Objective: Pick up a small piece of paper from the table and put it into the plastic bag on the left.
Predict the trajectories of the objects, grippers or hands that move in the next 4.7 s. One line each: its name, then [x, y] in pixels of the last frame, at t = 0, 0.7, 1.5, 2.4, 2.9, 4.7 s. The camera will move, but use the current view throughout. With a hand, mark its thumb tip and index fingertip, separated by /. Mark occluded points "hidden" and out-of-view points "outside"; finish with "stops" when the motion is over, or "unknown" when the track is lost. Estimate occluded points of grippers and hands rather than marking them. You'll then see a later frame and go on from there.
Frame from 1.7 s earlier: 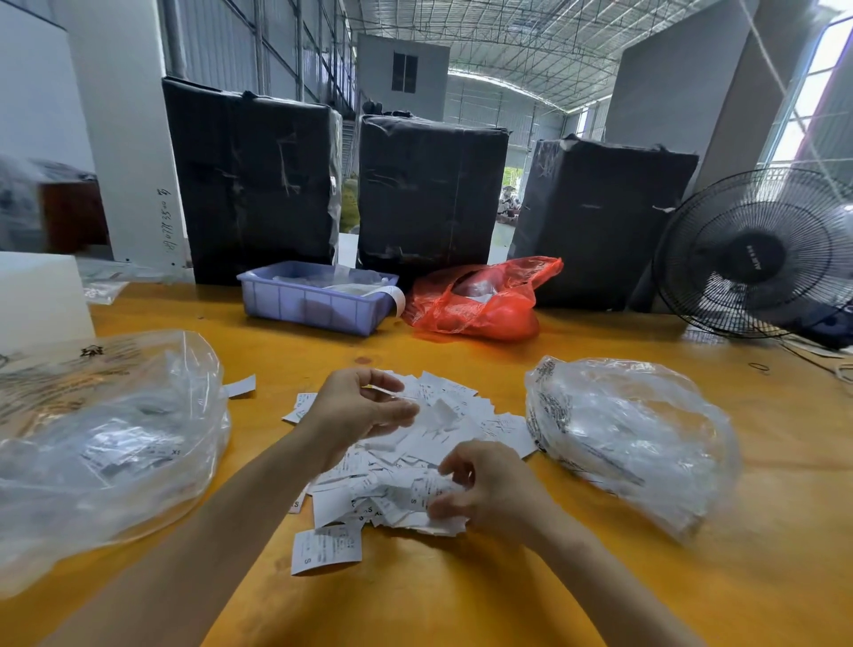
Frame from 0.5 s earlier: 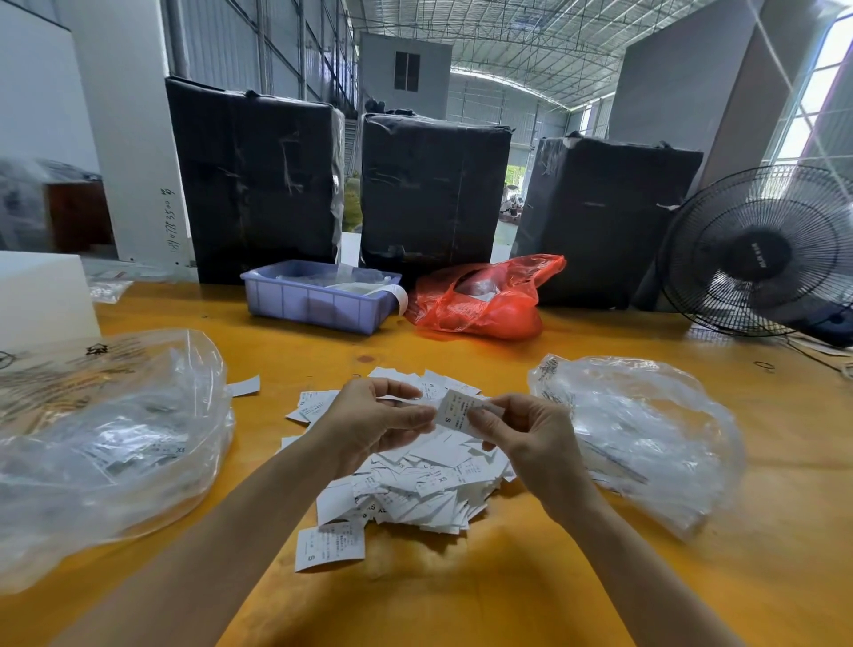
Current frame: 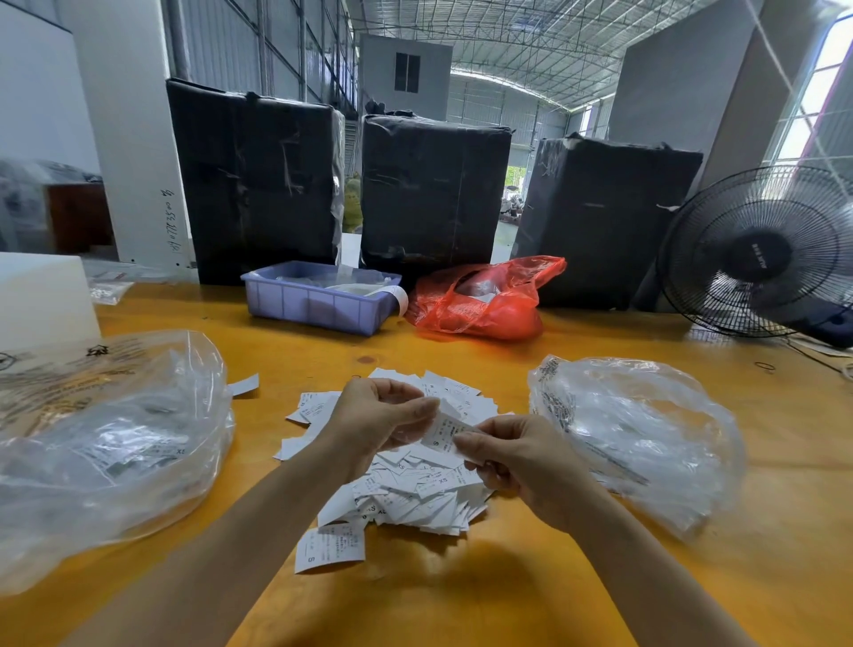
small white printed paper label: [446, 432] [465, 440] [458, 440] [444, 431] [449, 442] hidden
left hand: [440, 404]/[425, 401] [454, 464]/[445, 427] [452, 407]/[458, 424] [438, 386]/[455, 395] [460, 398]/[461, 419] [343, 358]/[324, 327]
right hand: [451, 443]/[459, 455] [470, 432]/[469, 418] [468, 430]/[476, 420] [445, 437]/[448, 397] [468, 419]/[464, 422] [649, 439]/[648, 448]

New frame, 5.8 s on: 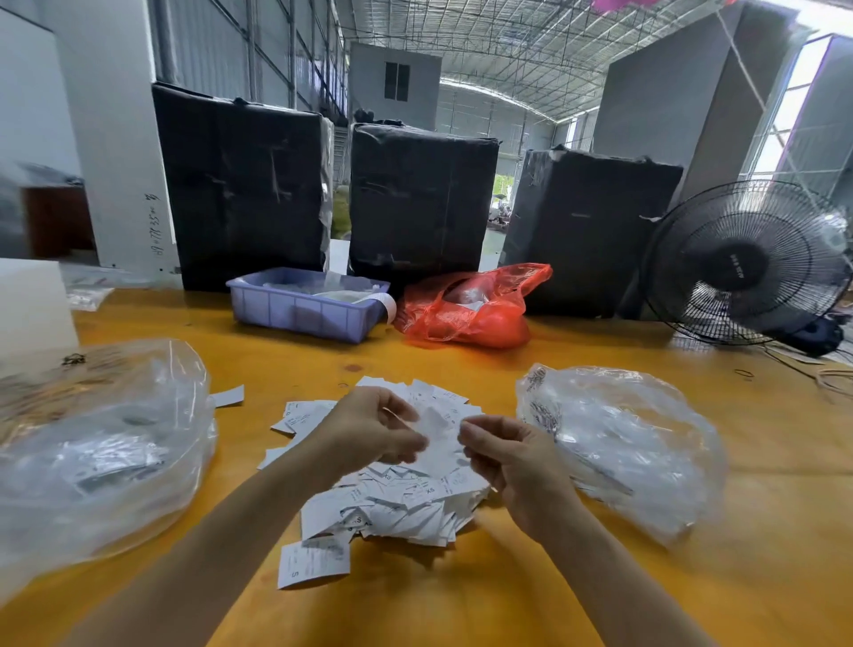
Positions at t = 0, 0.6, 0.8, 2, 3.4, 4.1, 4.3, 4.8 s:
small white printed paper label: hidden hidden hidden [439, 451] [417, 464] [457, 440] [465, 437] [470, 424]
left hand: [430, 440]/[418, 422] [387, 397]/[386, 403] [390, 413]/[382, 395] [383, 443]/[384, 463] [419, 427]/[408, 439] [397, 408]/[398, 416] [417, 426]/[418, 415] [431, 430]/[409, 386]
right hand: [455, 435]/[458, 430] [408, 501]/[409, 486] [412, 495]/[411, 496] [460, 442]/[460, 450] [425, 477]/[425, 453] [461, 438]/[452, 446] [464, 442]/[458, 447] [462, 429]/[454, 423]

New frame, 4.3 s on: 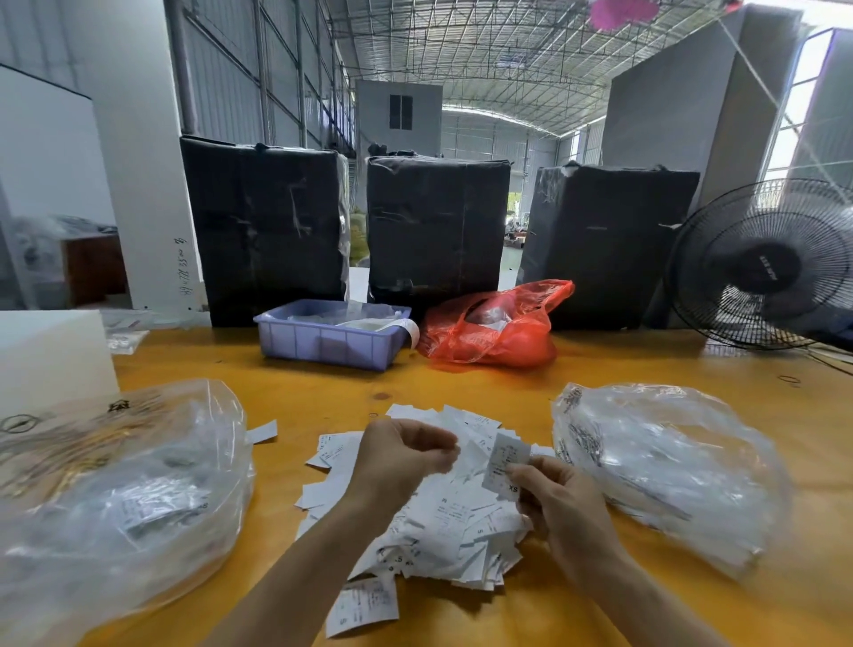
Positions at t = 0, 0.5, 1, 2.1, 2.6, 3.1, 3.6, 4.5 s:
small white printed paper label: [507, 466] [511, 452] [505, 470] [468, 464] [483, 435] [467, 410] [465, 412] [472, 420]
left hand: [456, 456]/[457, 445] [471, 460]/[445, 415] [488, 483]/[464, 430] [470, 473]/[457, 461] [446, 451]/[443, 457] [448, 456]/[447, 460] [451, 456]/[449, 456] [447, 448]/[448, 454]
right hand: [506, 470]/[500, 476] [503, 457]/[494, 452] [499, 454]/[491, 458] [458, 456]/[461, 467] [479, 429]/[480, 419] [465, 401]/[467, 401] [463, 402]/[465, 402] [467, 418]/[469, 422]

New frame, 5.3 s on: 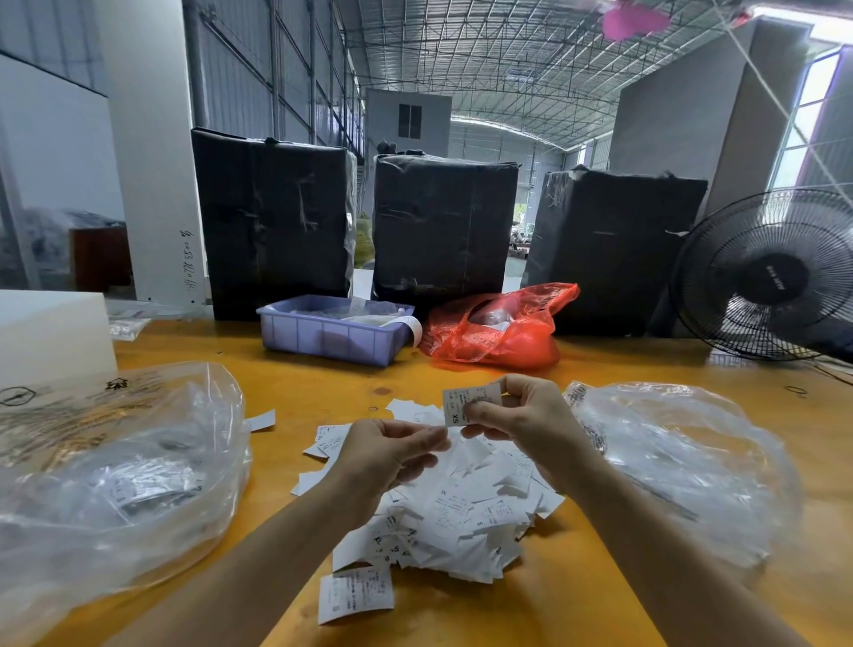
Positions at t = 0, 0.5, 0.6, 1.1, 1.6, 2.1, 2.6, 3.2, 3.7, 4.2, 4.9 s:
small white printed paper label: [472, 404] [462, 425] [464, 427] [473, 408] [468, 413] [461, 430] [476, 410] stops
left hand: [448, 435]/[446, 439] [441, 432]/[438, 437] [440, 432]/[437, 435] [448, 430]/[442, 432] [444, 429]/[439, 431] [438, 426]/[433, 429] [435, 420]/[438, 431] [440, 418]/[442, 428] stops
right hand: [464, 409]/[470, 404] [455, 440]/[462, 426] [452, 434]/[460, 429] [459, 410]/[472, 404] [454, 419]/[466, 412] [450, 438]/[462, 429] [465, 416]/[470, 412] stops

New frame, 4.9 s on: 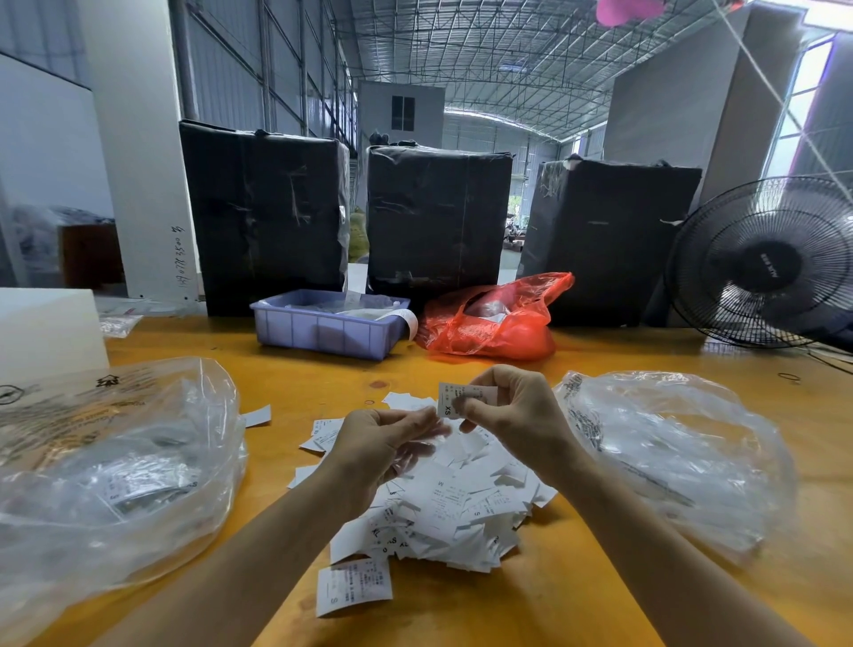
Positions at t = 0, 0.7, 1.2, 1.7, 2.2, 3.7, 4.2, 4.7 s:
small white printed paper label: [467, 402] [472, 393] [462, 408] [453, 437] [425, 448] [303, 408] hidden hidden
left hand: [438, 414]/[446, 426] [436, 412]/[443, 423] [436, 413]/[441, 419] [442, 420]/[441, 425] [435, 416]/[434, 421] [325, 386]/[315, 388] unknown
right hand: [458, 405]/[465, 399] [464, 395]/[470, 391] [454, 409]/[460, 407] [444, 445]/[444, 428] [437, 415]/[429, 415] [635, 400]/[635, 410] unknown

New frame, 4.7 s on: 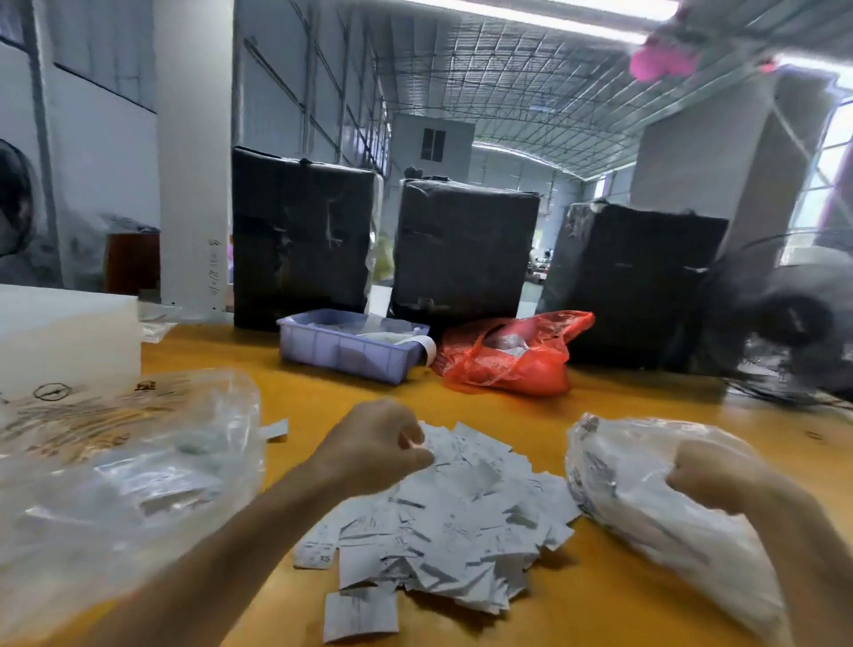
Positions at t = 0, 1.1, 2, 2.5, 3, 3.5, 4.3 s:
left hand: [438, 450]/[422, 444] [491, 467]/[477, 470] [431, 464]/[418, 458] [430, 457]/[413, 435] [451, 465]/[436, 438] [457, 468]/[440, 441] [450, 461]/[432, 437]
right hand: [669, 459]/[683, 480] [591, 417]/[609, 437] [435, 555]/[440, 504] [464, 573]/[454, 529] [482, 417]/[484, 416] [469, 421]/[487, 407] [464, 431]/[475, 420]

